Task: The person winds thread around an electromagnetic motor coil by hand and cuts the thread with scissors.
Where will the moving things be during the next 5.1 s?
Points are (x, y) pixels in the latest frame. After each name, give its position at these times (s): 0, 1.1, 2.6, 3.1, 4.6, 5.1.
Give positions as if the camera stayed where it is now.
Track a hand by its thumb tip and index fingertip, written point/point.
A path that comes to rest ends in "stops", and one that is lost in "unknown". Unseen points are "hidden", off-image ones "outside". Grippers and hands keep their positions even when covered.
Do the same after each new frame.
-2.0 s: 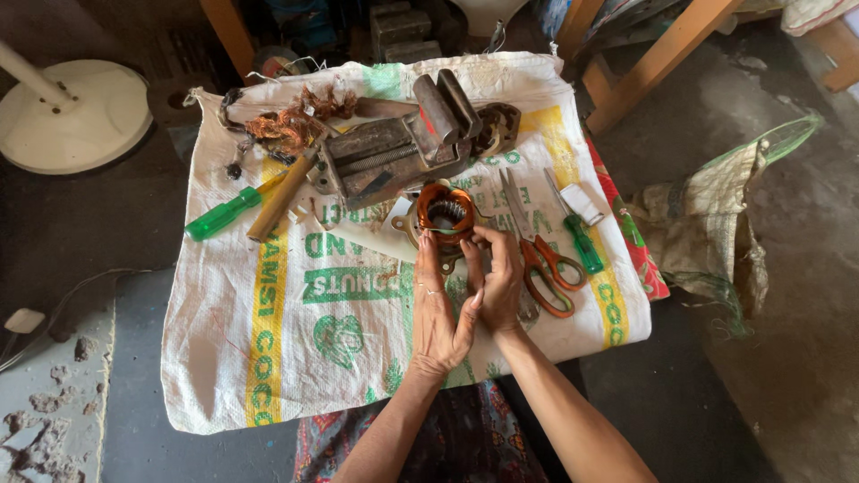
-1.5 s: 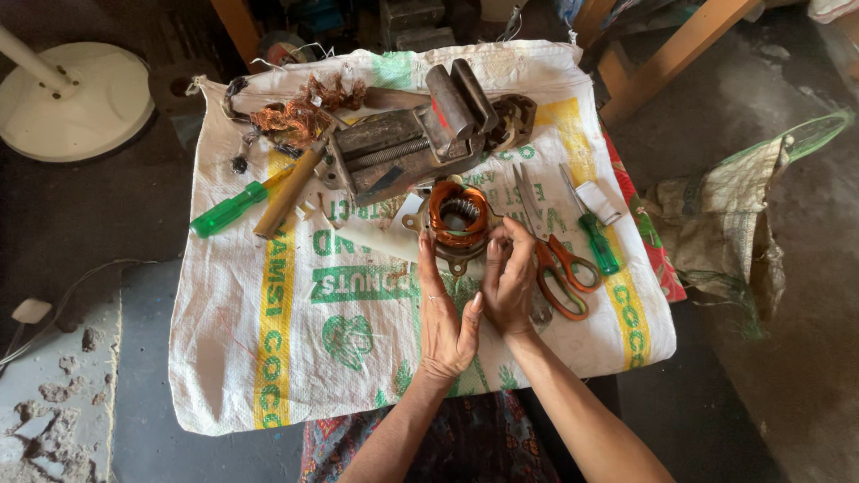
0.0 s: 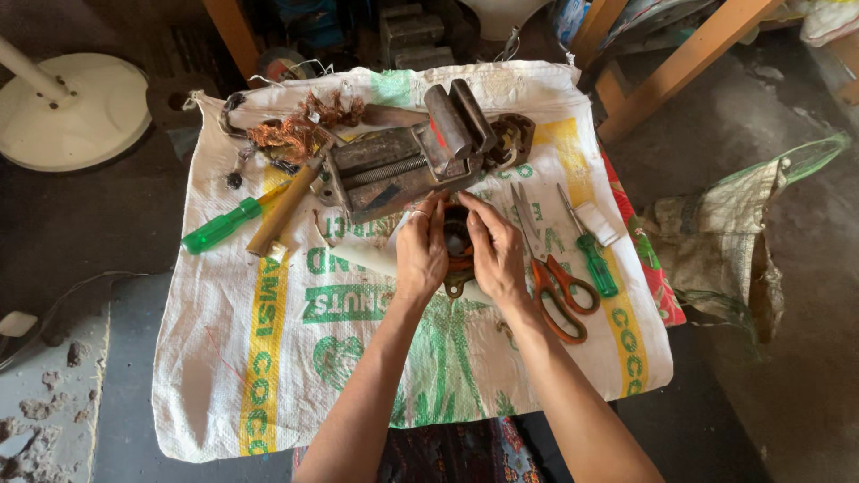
flat metal knife blade: hidden hidden (488, 338) (551, 275) stops
left hand: (437, 207)/(444, 193) (436, 200)/(447, 182) (406, 275)/(402, 267) (408, 257)/(404, 251) (410, 290)/(411, 276) (425, 298)/(422, 279)
right hand: (472, 215)/(464, 194) (513, 207)/(484, 185) (483, 346)/(498, 292) (551, 276)/(562, 251) (469, 284)/(475, 259) (457, 273)/(470, 266)

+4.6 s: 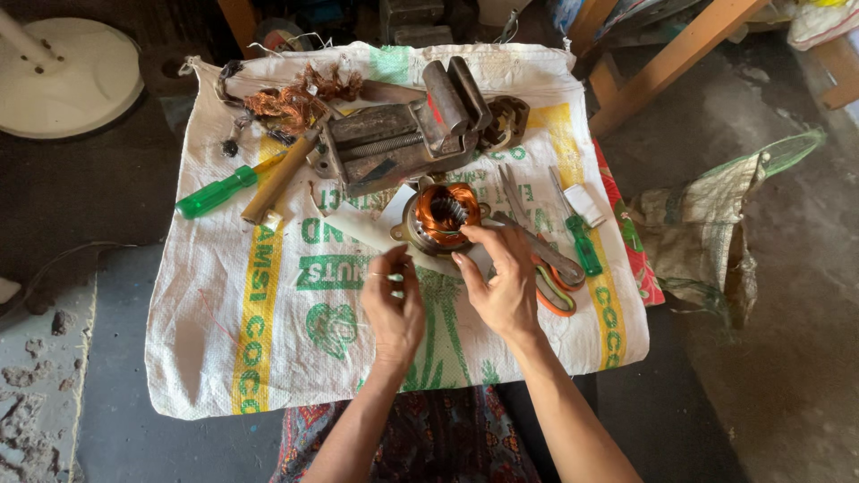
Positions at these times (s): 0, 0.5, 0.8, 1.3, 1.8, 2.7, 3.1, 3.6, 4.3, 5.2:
flat metal knife blade: (541, 250) (541, 250) (541, 250) (541, 250) (541, 250) (510, 230) (535, 230) (504, 274) (504, 284) (502, 272)
left hand: (405, 262)/(406, 248) (419, 270)/(417, 251) (420, 272)/(416, 253) (420, 271)/(416, 253) (425, 272)/(424, 259) (446, 259)/(450, 259) (446, 261)/(447, 259) (439, 264)/(444, 259) (436, 266)/(445, 253) (439, 268)/(443, 265)
right hand: (462, 256)/(468, 232) (451, 245)/(464, 239) (451, 245)/(462, 239) (448, 249)/(460, 250) (451, 258)/(453, 256) (503, 237)/(510, 215) (516, 230)/(523, 217) (493, 250)/(500, 234) (510, 279)/(480, 230) (460, 273)/(462, 260)

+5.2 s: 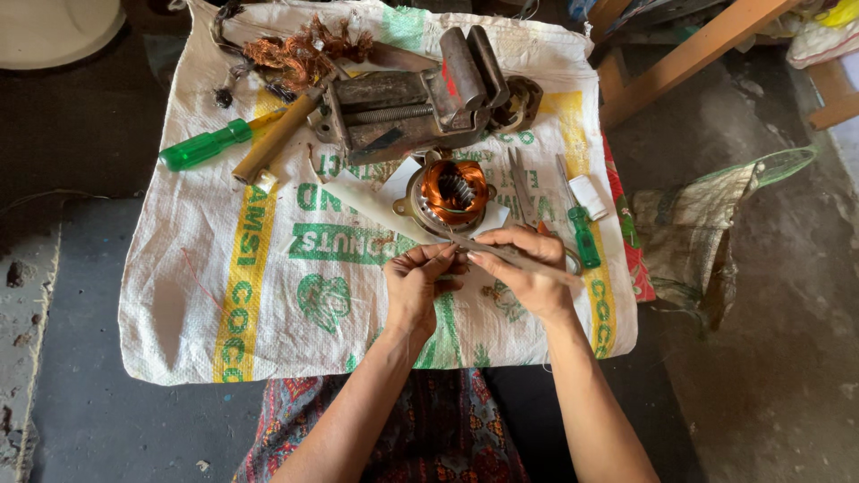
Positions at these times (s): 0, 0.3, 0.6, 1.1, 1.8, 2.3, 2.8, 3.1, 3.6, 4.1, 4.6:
flat metal knife blade: (518, 260) (519, 250) (518, 250) (510, 246) (522, 244) (514, 254) (510, 276) (521, 254) (513, 245) stops
left hand: (448, 250)/(453, 248) (447, 253)/(451, 250) (447, 255)/(450, 250) (445, 256)/(450, 252) (445, 259)/(450, 252) (439, 279)/(451, 244) (432, 274)/(449, 244) (447, 256)/(450, 252) (442, 257)/(446, 255) stops

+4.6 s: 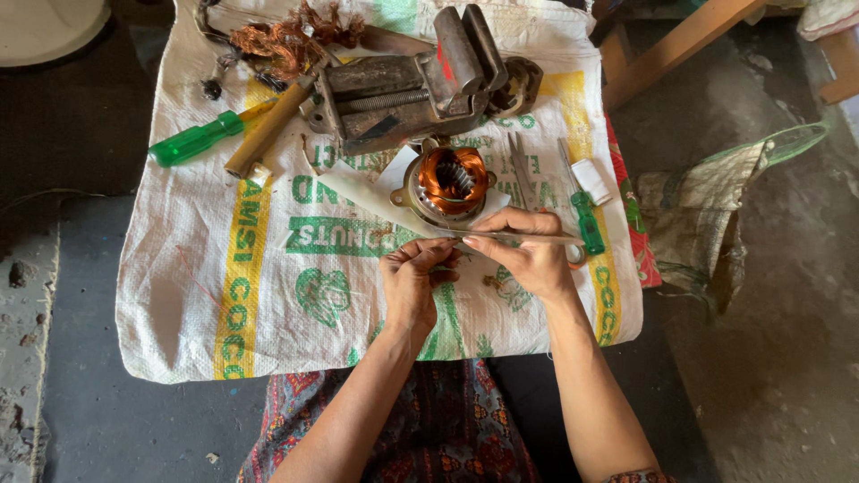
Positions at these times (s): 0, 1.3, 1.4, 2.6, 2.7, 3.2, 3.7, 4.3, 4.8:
copper-wound motor stator: (448, 184) (448, 184) (448, 184) (448, 184) (448, 184) (448, 184) (448, 184) (448, 184) (460, 171)
flat metal knife blade: (513, 236) (517, 224) (517, 221) (524, 227) (519, 228) (578, 211) (546, 210) (564, 202) (564, 202)
left hand: (441, 245)/(446, 243) (443, 245)/(447, 241) (443, 245)/(447, 241) (441, 243)/(445, 239) (442, 244)/(446, 240) (436, 249)/(439, 246) (446, 228)/(453, 218) (448, 222)/(456, 209) (445, 217)/(460, 190)
right hand: (471, 240)/(478, 234) (474, 233)/(481, 227) (475, 229)/(482, 225) (477, 232)/(483, 228) (475, 235)/(482, 228) (536, 206)/(545, 203) (544, 202)/(548, 230) (459, 220)/(461, 217) (482, 208)/(482, 200)

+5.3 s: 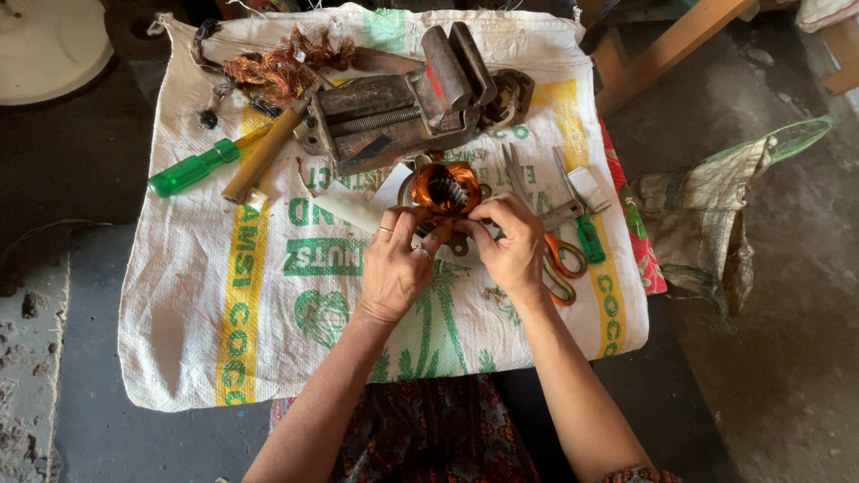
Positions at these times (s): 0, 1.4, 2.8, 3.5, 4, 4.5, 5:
left hand: (437, 238)/(432, 237) (452, 223)/(457, 206) (454, 223)/(456, 207) (450, 232)/(445, 195) (422, 259)/(369, 187) (449, 238)/(409, 163) (465, 193)/(439, 156)
right hand: (467, 221)/(473, 214) (471, 222)/(474, 217) (468, 229)/(468, 221) (475, 231)/(472, 226) (468, 263)/(516, 192) (495, 224)/(514, 156) (488, 204)/(472, 152)

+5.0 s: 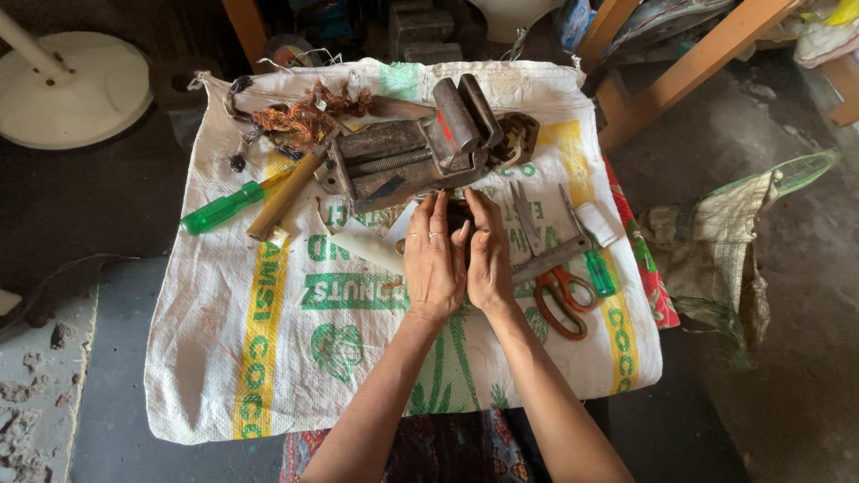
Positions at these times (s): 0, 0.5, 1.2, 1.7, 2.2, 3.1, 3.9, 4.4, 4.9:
white thread spool: (597, 224) (597, 224) (588, 216) (514, 215) (506, 213) (575, 206) hidden hidden hidden
left hand: (465, 225)/(439, 191) (464, 227)/(442, 196) (432, 247)/(416, 215) (460, 263)/(423, 222) (466, 273)/(430, 223) (400, 302)/(413, 314) (490, 272)/(493, 270) (503, 258)/(499, 256) (490, 256)/(494, 256)
right hand: (485, 236)/(470, 187) (481, 238)/(469, 194) (587, 231)/(597, 210) (517, 209)/(518, 191) (517, 208)/(503, 195) (563, 210)/(566, 195) (502, 271)/(492, 271) (517, 264)/(505, 262) (499, 277)/(493, 232)

